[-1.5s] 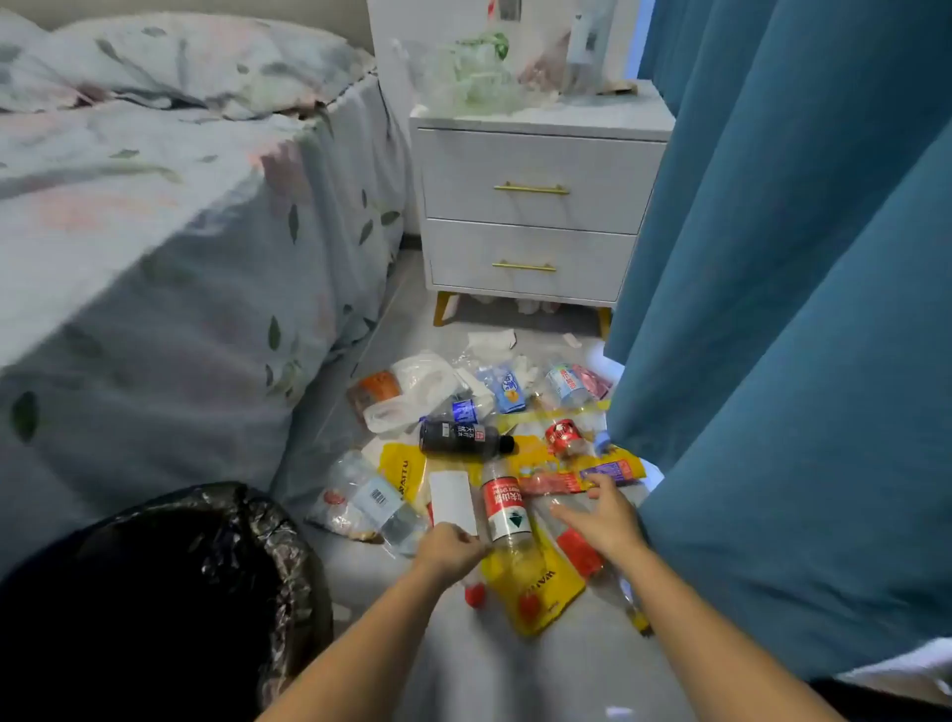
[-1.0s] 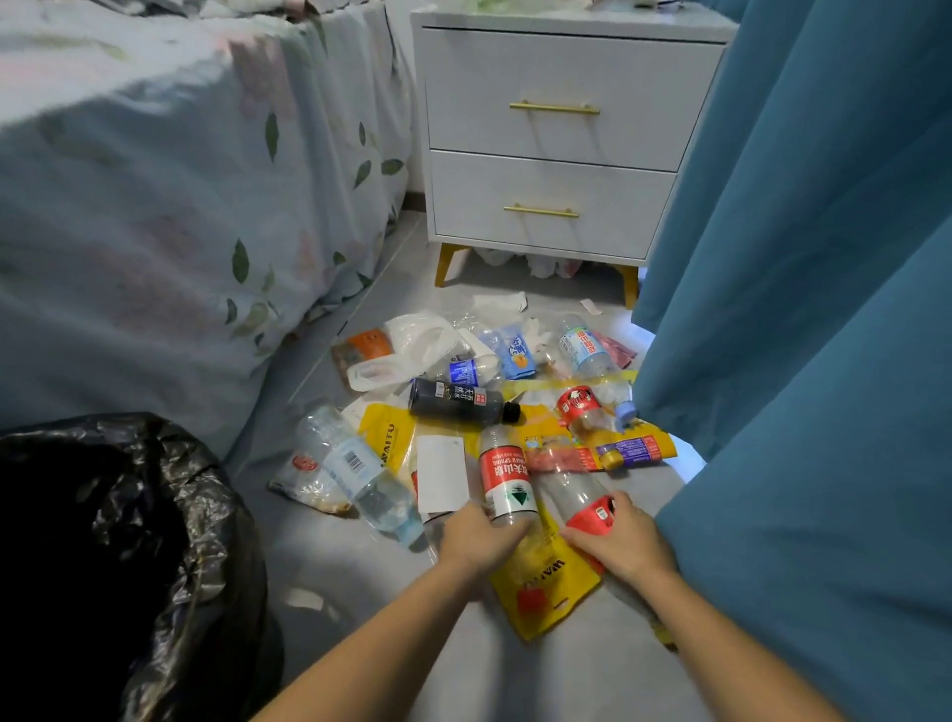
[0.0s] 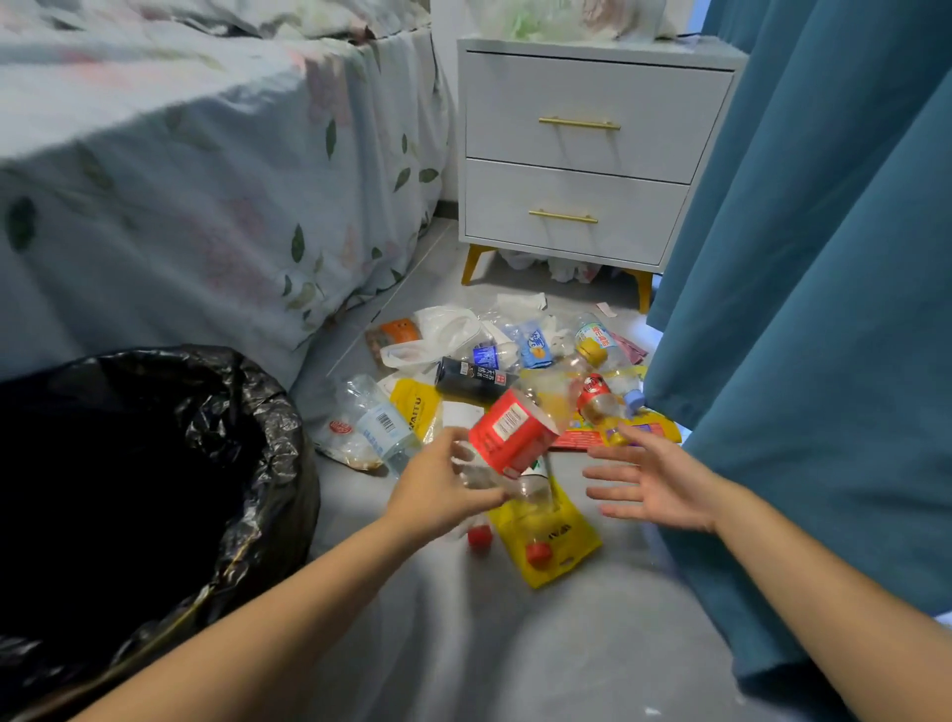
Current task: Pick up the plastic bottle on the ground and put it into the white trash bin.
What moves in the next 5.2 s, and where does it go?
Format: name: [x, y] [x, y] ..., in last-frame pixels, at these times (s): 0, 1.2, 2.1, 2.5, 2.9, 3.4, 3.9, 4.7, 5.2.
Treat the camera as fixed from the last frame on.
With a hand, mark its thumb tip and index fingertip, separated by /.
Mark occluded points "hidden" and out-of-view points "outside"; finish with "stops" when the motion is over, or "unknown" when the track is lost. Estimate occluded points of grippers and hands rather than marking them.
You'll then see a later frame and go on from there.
cola bottle with yellow cap and red label: [515, 432] [448, 406] outside outside outside outside stops
tall water bottle with red cap: [534, 494] [570, 483] outside outside outside outside outside outside outside
left hand: [515, 491]/[479, 437] [477, 430]/[464, 439] unknown
right hand: [602, 430]/[582, 460] [536, 474]/[549, 436] outside outside outside outside unknown

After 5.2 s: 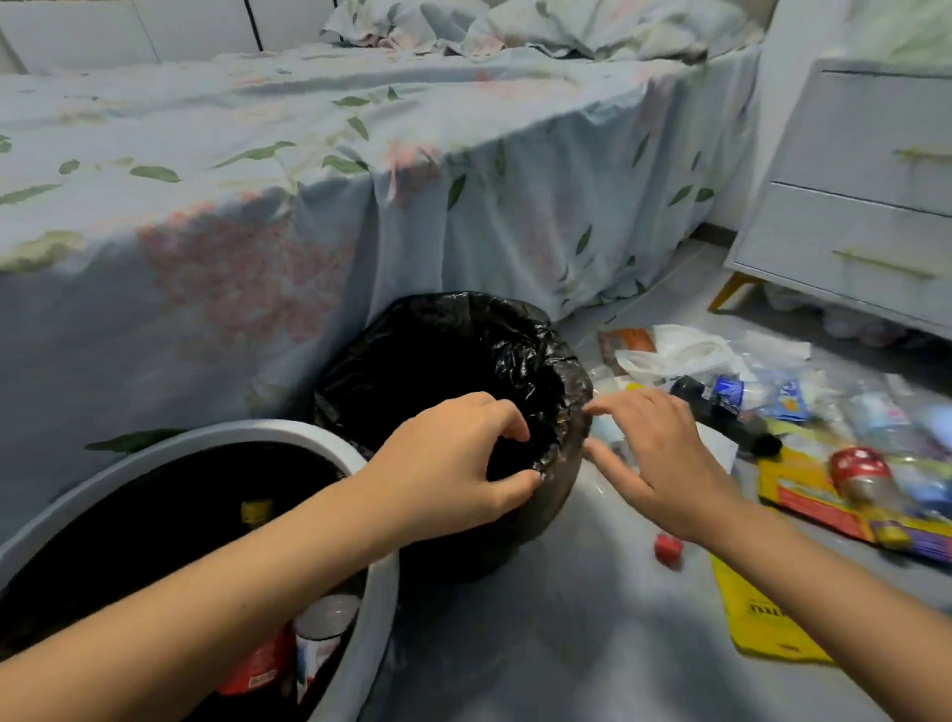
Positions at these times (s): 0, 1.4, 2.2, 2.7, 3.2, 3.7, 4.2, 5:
short water bottle with red cap: [671, 542] [720, 436] [586, 333] [583, 347] [597, 347] [534, 349] [224, 448] outside
pale blue Bonjour Foret bottle: [617, 438] [617, 438] [617, 438] [625, 421] [683, 428] [719, 481] [504, 496] [426, 532]
left hand: [544, 471]/[531, 430] [681, 429]/[644, 340] [635, 354]/[611, 347] [623, 361]/[608, 369] [640, 365]/[617, 368] [594, 372]/[566, 363] [272, 470]/[277, 435] [297, 505]/[283, 424]
right hand: [586, 443]/[582, 414] [742, 390]/[744, 388] [601, 483]/[650, 453] [611, 468]/[654, 452] [689, 466]/[719, 425] [737, 391]/[718, 392] [541, 456]/[518, 384] [405, 444]/[416, 399]

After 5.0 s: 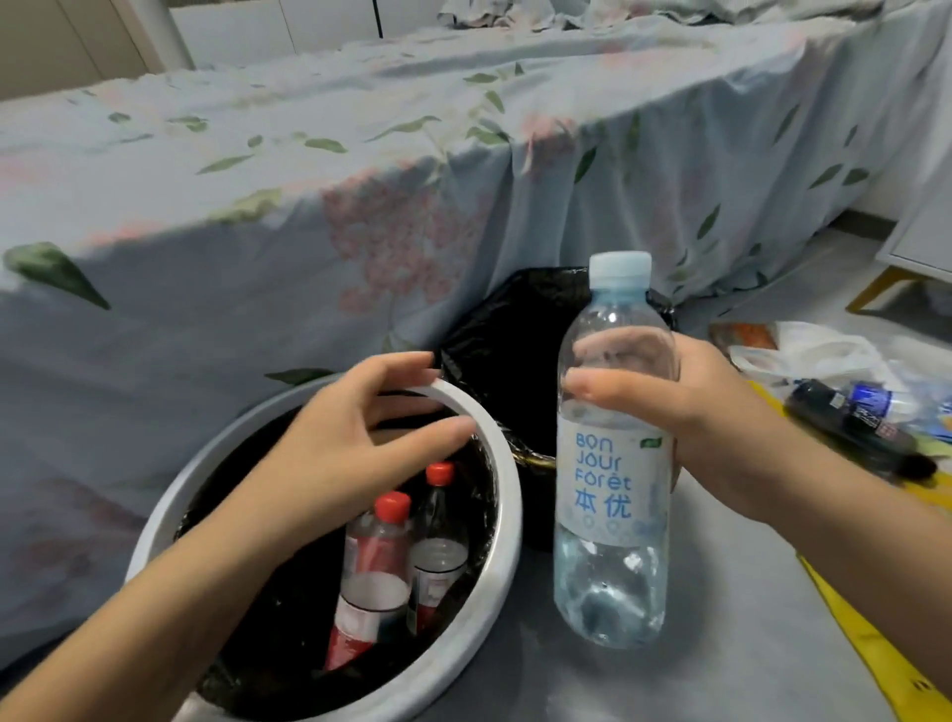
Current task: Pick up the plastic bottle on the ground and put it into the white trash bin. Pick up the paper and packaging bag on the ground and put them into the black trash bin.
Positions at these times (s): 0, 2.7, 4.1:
folded white paper leaflet: hidden [858, 503] [726, 298]
frosted clear plastic bag: hidden [783, 503] [679, 428]
yellow WAITU packaging bag: [878, 648] [878, 648] [882, 550]
left hand: [469, 431]/[443, 366] [814, 513]/[832, 469] [668, 319]/[681, 340]
right hand: [577, 386]/[567, 355] [792, 588]/[772, 609] [895, 527]/[873, 509]

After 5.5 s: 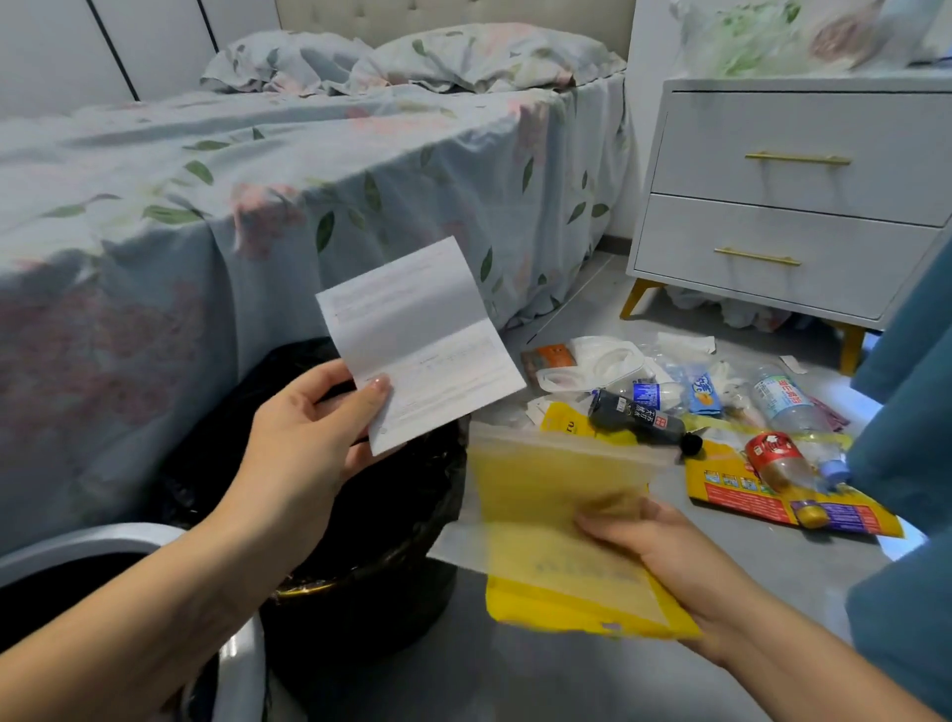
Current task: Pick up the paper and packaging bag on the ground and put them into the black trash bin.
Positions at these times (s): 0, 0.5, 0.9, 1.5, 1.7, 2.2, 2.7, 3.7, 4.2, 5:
folded white paper leaflet: [421, 342] [443, 366] [491, 406] [533, 485] [540, 486] [471, 464] [394, 413] [338, 538] hidden hidden
frosted clear plastic bag: [550, 514] [545, 479] [604, 473] [547, 551] [537, 418] [479, 389] [415, 338] hidden hidden hidden
yellow WAITU packaging bag: [573, 543] [554, 506] [600, 495] [553, 563] [560, 557] [505, 449] [433, 381] [366, 529] stops
left hand: [385, 378]/[389, 357] [405, 394]/[411, 370] [441, 420]/[452, 408] [461, 483]/[512, 451] [457, 436]/[469, 405] [485, 460]/[477, 426] [364, 430]/[360, 431] [329, 473]/[285, 484] [449, 389]/[444, 379] [479, 402]/[473, 406]
right hand: [567, 525]/[554, 501] [596, 493]/[559, 482] [597, 475]/[606, 424] [600, 450]/[539, 449] [560, 525]/[570, 423] [529, 456]/[501, 414] [450, 411]/[446, 375] [384, 399]/[388, 405] [623, 459]/[617, 440] [594, 459]/[596, 452]

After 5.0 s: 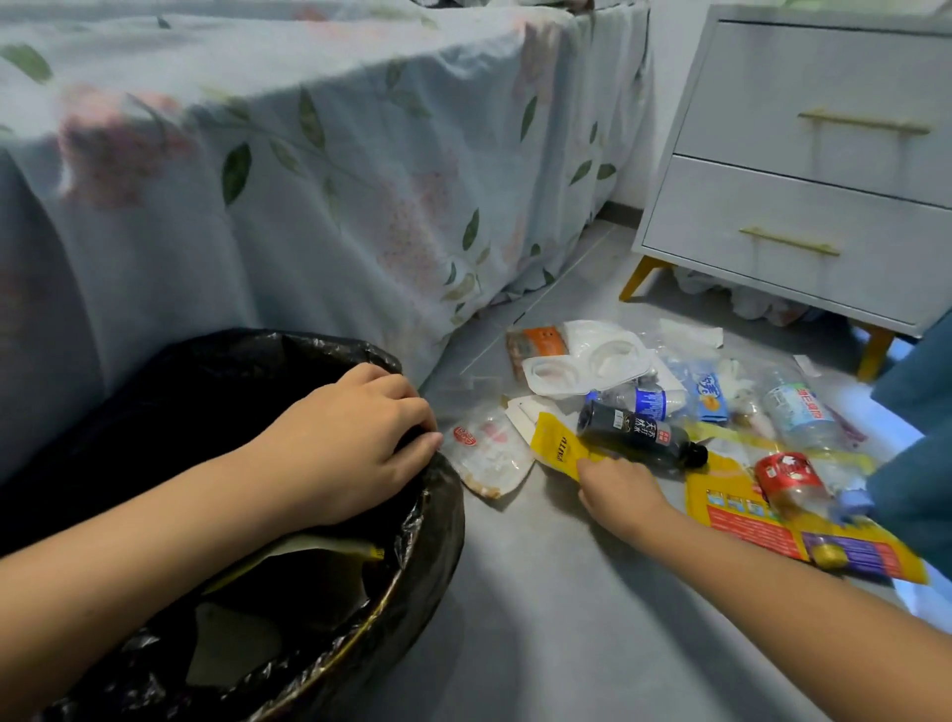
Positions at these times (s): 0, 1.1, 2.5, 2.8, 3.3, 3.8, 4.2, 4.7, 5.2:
second yellow WAITU packaging bag: [568, 448] [363, 471] [231, 626] outside outside hidden hidden hidden hidden
clear zip bags with white paper: hidden [15, 445] outside hidden [127, 589] outside stops
left hand: [447, 433]/[440, 429] [269, 387]/[311, 386] outside/[38, 429] [20, 473]/[60, 426] [132, 558]/[69, 589] [156, 581]/[31, 650] [306, 617]/[317, 582] [361, 617]/[290, 642] [366, 614]/[290, 627]
right hand: [584, 477]/[586, 466] [417, 345]/[390, 356] [289, 448]/[309, 463] [166, 426]/[167, 427] [314, 498]/[329, 469] [280, 469]/[287, 428] [530, 446]/[519, 423] [473, 506]/[483, 453] [487, 455]/[494, 446]

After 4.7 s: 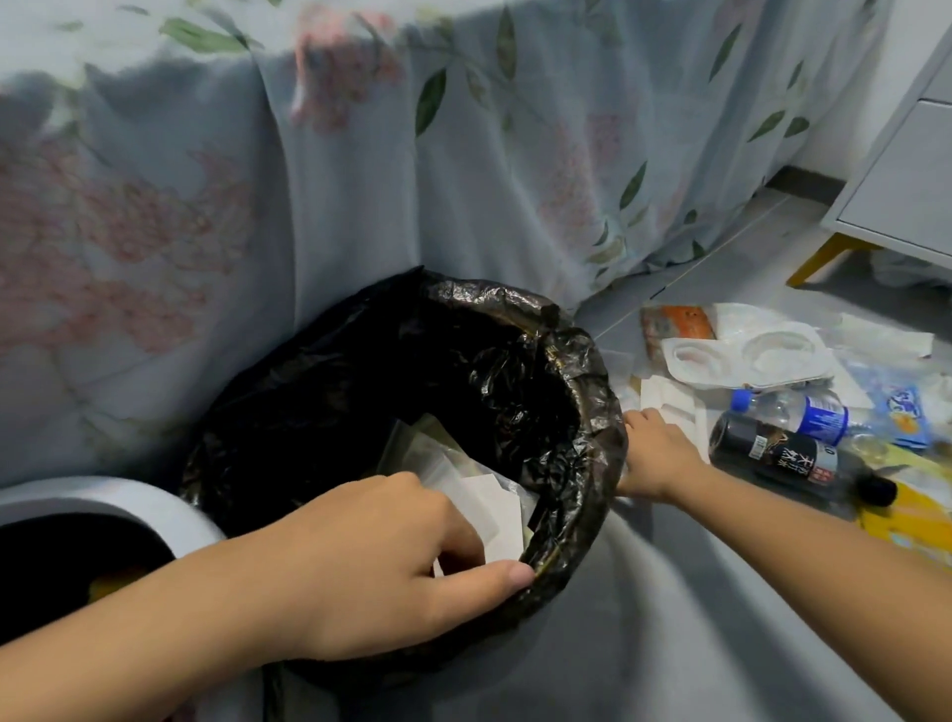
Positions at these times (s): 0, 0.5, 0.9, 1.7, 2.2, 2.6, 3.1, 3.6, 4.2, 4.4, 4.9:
white snack wrapper with red logo: [625, 405] [642, 419] [780, 369] hidden [454, 487] [487, 543] [433, 499] [404, 477] [434, 540] [431, 539] [406, 476]
white card insert with two holes: [674, 412] [685, 399] [750, 491] [730, 600] stops
left hand: [533, 579]/[443, 579] [536, 576]/[441, 563] [518, 521]/[492, 518] [493, 435]/[518, 431] [437, 439]/[466, 421] [347, 343]/[455, 382] [428, 430]/[398, 410] [373, 515]/[347, 508] [363, 516]/[284, 533] [364, 515]/[287, 537] [362, 501]/[315, 495]
right hand: [593, 484]/[609, 431] [621, 434]/[628, 426] [842, 324]/[824, 325] [652, 307]/[570, 345] [546, 463]/[535, 384] [596, 402]/[556, 423] [521, 426]/[501, 396] [404, 394]/[411, 346] [449, 497]/[443, 469] [464, 530]/[476, 505] [590, 347]/[569, 341]

